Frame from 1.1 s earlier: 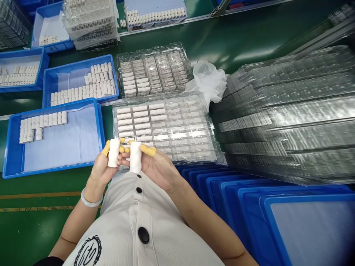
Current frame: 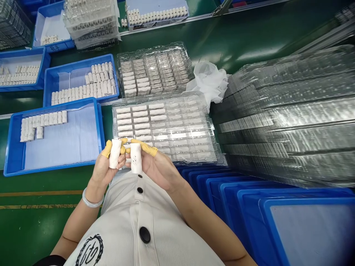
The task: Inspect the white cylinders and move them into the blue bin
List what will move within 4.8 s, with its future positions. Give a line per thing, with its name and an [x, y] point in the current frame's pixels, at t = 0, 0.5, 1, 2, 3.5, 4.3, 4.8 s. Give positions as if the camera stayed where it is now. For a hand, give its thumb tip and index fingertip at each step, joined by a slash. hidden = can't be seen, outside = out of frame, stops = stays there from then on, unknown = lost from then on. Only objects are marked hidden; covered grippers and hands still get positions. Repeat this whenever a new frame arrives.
white cylinder: [115, 153] [113, 153] [116, 151] [125, 152] [155, 127] stops
white cylinder: [136, 158] [135, 158] [135, 158] [138, 153] [160, 123] stops
white cylinder: [40, 132] [40, 132] [40, 132] [40, 132] [36, 132] [35, 126] [93, 148]
white cylinder: [32, 134] [32, 134] [32, 134] [32, 134] hidden hidden [96, 149]
left hand: [110, 140]/[124, 143] [109, 140]/[121, 141] [117, 144]/[122, 140] [123, 143]/[129, 141] [48, 133]/[46, 133] [58, 128]/[56, 129] [101, 144]/[110, 146]
right hand: [141, 144]/[131, 140] [142, 147]/[133, 138] [140, 150]/[134, 138] [135, 157]/[134, 140] [158, 130]/[155, 124] [150, 144]/[149, 136] [108, 147]/[106, 144]

